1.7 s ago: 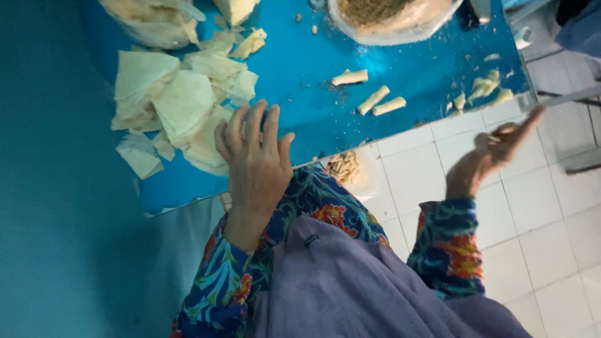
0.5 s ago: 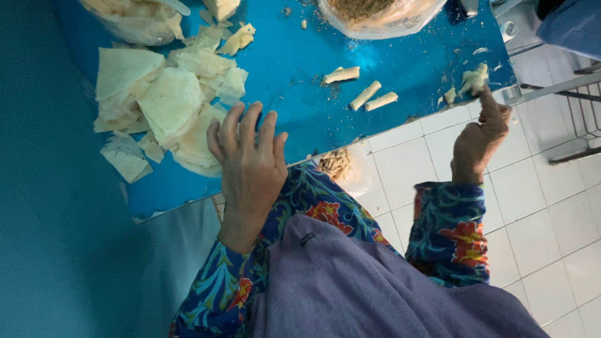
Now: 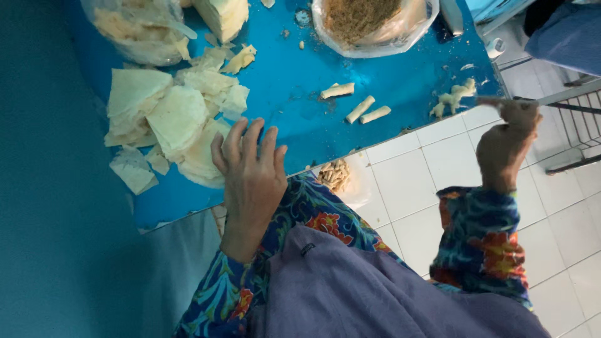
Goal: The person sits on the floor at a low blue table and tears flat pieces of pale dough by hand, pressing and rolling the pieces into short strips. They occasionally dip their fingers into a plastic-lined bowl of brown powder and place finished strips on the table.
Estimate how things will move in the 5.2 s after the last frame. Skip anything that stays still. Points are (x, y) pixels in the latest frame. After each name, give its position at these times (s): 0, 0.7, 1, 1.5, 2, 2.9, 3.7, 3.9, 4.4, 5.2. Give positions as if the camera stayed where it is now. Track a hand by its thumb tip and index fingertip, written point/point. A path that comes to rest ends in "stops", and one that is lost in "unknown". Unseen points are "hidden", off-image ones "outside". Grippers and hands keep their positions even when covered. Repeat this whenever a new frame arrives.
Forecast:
thin pale dough wrapper: hidden hidden hidden hidden (229, 140) (296, 142) (304, 158) (304, 154) (299, 156) (294, 120)
left hand: (283, 148)/(271, 131) (284, 147)/(273, 131) (281, 153)/(280, 140) (196, 132)/(178, 113) (215, 147)/(207, 134) (292, 178)/(285, 158) (291, 179)/(292, 175) (291, 178)/(295, 170) (291, 176)/(292, 172) (279, 140)/(286, 132)
right hand: (498, 127)/(476, 104) (477, 149)/(464, 119) (475, 150)/(468, 116) (313, 134)/(302, 110) (252, 133)/(243, 107) (332, 150)/(317, 138) (333, 176)/(299, 125) (355, 152)/(321, 126) (329, 152)/(285, 138) (319, 128)/(302, 97)

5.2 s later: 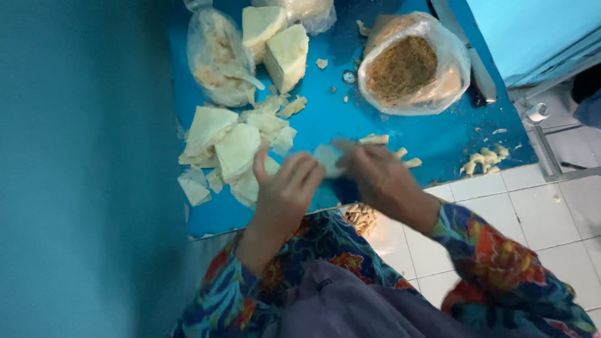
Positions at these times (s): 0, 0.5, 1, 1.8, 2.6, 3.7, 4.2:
thin pale dough wrapper: (329, 160) (331, 179) (331, 179) (321, 174) (331, 176) (324, 170) (326, 172)
left hand: (313, 175)/(320, 169) (310, 196)/(320, 194) (317, 197)/(325, 192) (312, 196)/(318, 196) (321, 197)/(323, 190) (323, 191)/(327, 182) (324, 178)/(319, 172)
right hand: (350, 169)/(338, 141) (410, 78)/(408, 54) (398, 88)/(401, 51) (329, 193)/(324, 181) (355, 177)/(346, 150) (344, 187)/(327, 152) (336, 176)/(316, 138)

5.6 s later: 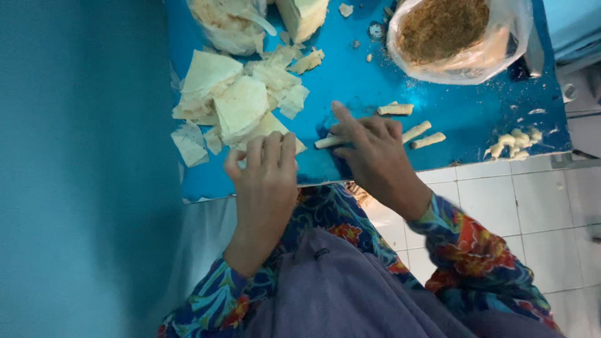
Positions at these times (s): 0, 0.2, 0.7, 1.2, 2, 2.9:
thin pale dough wrapper: (331, 142) (333, 141) (333, 141) (343, 134) (406, 124) (406, 124)
short rolled dough strip: (395, 110) (395, 110) (387, 110) (407, 108) (421, 119) (421, 119)
thin pale dough wrapper: hidden hidden hidden hidden (273, 142) (354, 145)
left hand: (288, 155)/(286, 136) (286, 153)/(283, 138) (292, 158)/(289, 147) (342, 137)/(339, 135) (248, 149)/(247, 133) (301, 165)/(295, 143)
right hand: (349, 151)/(346, 103) (392, 126)/(401, 77) (419, 111)/(404, 75) (412, 115)/(416, 64) (321, 166)/(315, 128) (382, 152)/(364, 134)

